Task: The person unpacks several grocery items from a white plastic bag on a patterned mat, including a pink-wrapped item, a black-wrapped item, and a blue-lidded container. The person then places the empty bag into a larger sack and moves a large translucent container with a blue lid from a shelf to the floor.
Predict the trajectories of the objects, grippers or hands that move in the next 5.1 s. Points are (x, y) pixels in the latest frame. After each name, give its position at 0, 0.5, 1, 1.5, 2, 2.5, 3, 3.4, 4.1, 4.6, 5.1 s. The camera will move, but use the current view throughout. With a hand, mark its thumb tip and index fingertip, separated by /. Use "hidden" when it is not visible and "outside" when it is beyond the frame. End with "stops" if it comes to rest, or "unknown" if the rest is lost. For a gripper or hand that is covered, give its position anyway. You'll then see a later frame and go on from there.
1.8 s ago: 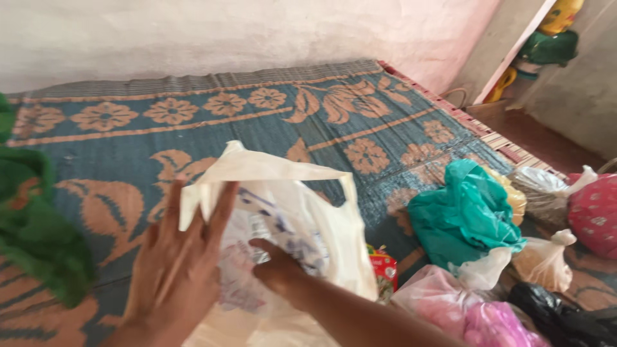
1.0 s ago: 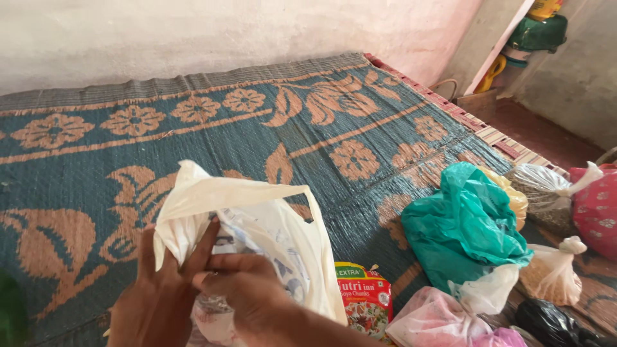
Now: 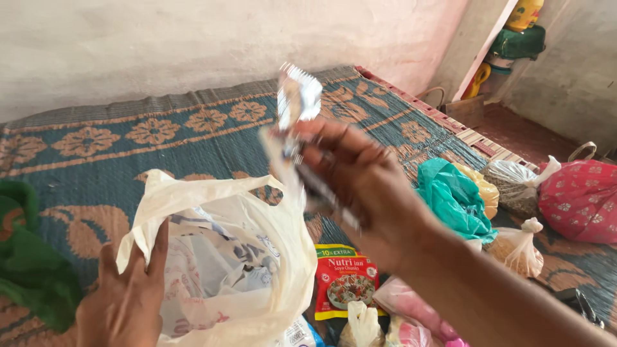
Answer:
white plastic bag with blue and red print: (227, 260) (171, 264) (214, 230) (223, 259) (84, 254) hidden outside (297, 94) (232, 89) hidden outside
silver and black sachet strip: (304, 159) (296, 282) hidden hidden hidden hidden hidden hidden hidden hidden hidden
left hand: (140, 290)/(164, 219) (100, 297)/(100, 217) (179, 243)/(112, 163) (51, 274)/(95, 228) outside unknown
right hand: (311, 157)/(302, 139) (296, 269)/(291, 251) (284, 233)/(296, 207) (436, 223)/(387, 160) outside/(448, 112) unknown

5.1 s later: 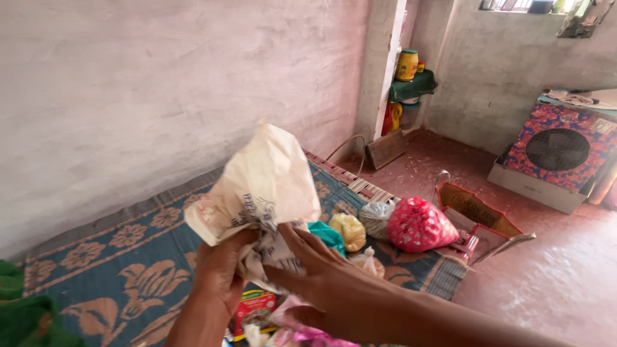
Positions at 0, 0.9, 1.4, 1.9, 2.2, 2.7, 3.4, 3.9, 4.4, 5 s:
white plastic bag with blue and red print: (260, 207) (425, 157) (472, 136) (497, 129) (484, 142) (459, 187) (439, 241) (435, 226) (449, 230) (434, 193)
large woven sack with red trim: (479, 217) (479, 217) (479, 217) (479, 217) (479, 217) (479, 217) (479, 217) (463, 209) (453, 214) (431, 181)
left hand: (256, 233)/(249, 219) (431, 165)/(416, 153) (479, 130)/(458, 112) (503, 122)/(479, 116) (485, 143)/(476, 133) (459, 189)/(456, 187) (448, 235)/(424, 231) (445, 233)/(431, 228) (435, 234)/(417, 234) (402, 193)/(383, 191)
right hand: (289, 306)/(265, 270) (480, 167)/(457, 132) (525, 135)/(500, 118) (545, 125)/(519, 114) (530, 139)/(512, 132) (501, 177)/(490, 177) (471, 232)/(462, 232) (467, 214)/(456, 202) (488, 224)/(477, 219) (469, 171)/(463, 174)

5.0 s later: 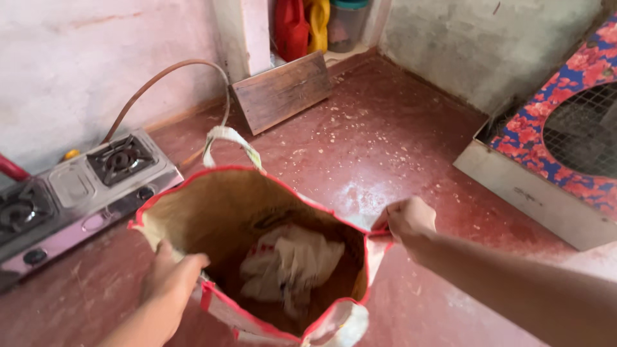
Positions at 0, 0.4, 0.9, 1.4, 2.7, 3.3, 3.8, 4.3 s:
white plastic bag with blue and red print: (291, 265) (314, 173) (359, 90) hidden (442, 77) hidden hidden hidden
large woven sack with red trim: (260, 255) (312, 145) (366, 55) (392, 27) (447, 61) (449, 58) (437, 60) (437, 60)
left hand: (201, 262)/(169, 242) (270, 163)/(225, 135) (329, 71)/(293, 53) (367, 41)/(340, 29) (416, 57)/(412, 46) (398, 58)/(394, 52) (403, 49)/(396, 31) outside
right hand: (393, 220)/(375, 227) (370, 150)/(369, 154) (384, 118)/(392, 109) (419, 61)/(416, 61) (451, 97)/(447, 88) (458, 45)/(457, 44) (433, 64)/(422, 44) outside

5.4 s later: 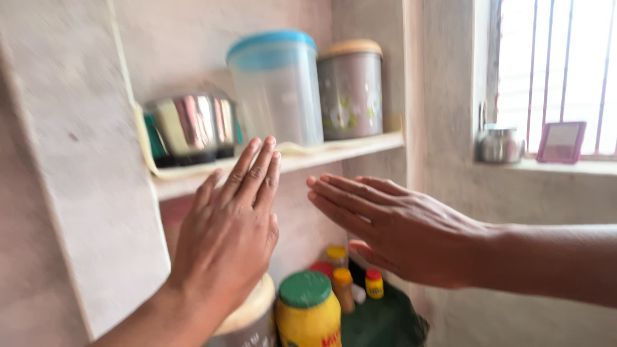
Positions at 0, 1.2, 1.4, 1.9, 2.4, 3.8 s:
large translucent container with blue lid: (277, 92) (277, 92) (277, 92) (277, 92) (266, 71) (274, 53)
left hand: (273, 213)/(276, 147) outside outside outside (272, 70)/(255, 6) (271, 43)/(258, 16)
right hand: (348, 251)/(311, 188) (358, 33)/outside (338, 49)/outside (321, 17)/outside (269, 51)/(271, 5) (277, 57)/(276, 16)

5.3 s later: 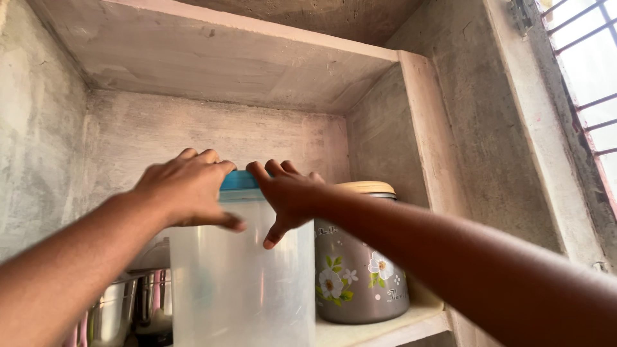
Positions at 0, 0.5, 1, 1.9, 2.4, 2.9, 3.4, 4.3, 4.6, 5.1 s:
large translucent container with blue lid: (243, 265) (232, 284) (184, 282) outside outside hidden hidden hidden hidden hidden
left hand: (237, 234)/(223, 170) (213, 253)/(232, 177) (174, 258)/(173, 193) (37, 320)/(36, 220) outside outside unknown
right hand: (268, 252)/(251, 171) (266, 242)/(247, 174) (239, 245)/(201, 180) (160, 282)/(91, 177) outside outside unknown

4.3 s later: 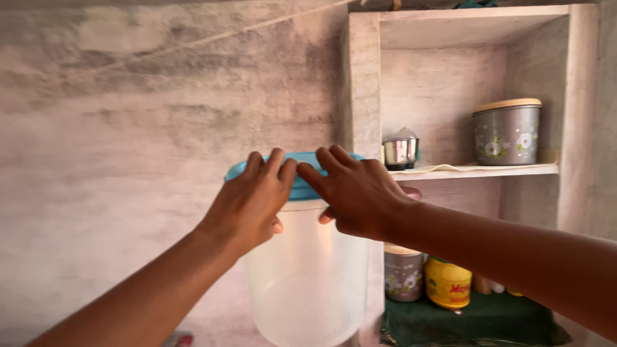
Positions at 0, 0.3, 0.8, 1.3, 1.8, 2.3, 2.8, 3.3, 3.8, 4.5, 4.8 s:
large translucent container with blue lid: (305, 253) (253, 285) outside outside outside outside outside outside outside outside outside
left hand: (274, 226)/(281, 178) (215, 252)/(218, 193) outside outside outside outside outside outside outside outside outside
right hand: (325, 225)/(298, 165) (279, 238)/(245, 172) (28, 276)/outside outside outside outside outside outside outside outside outside

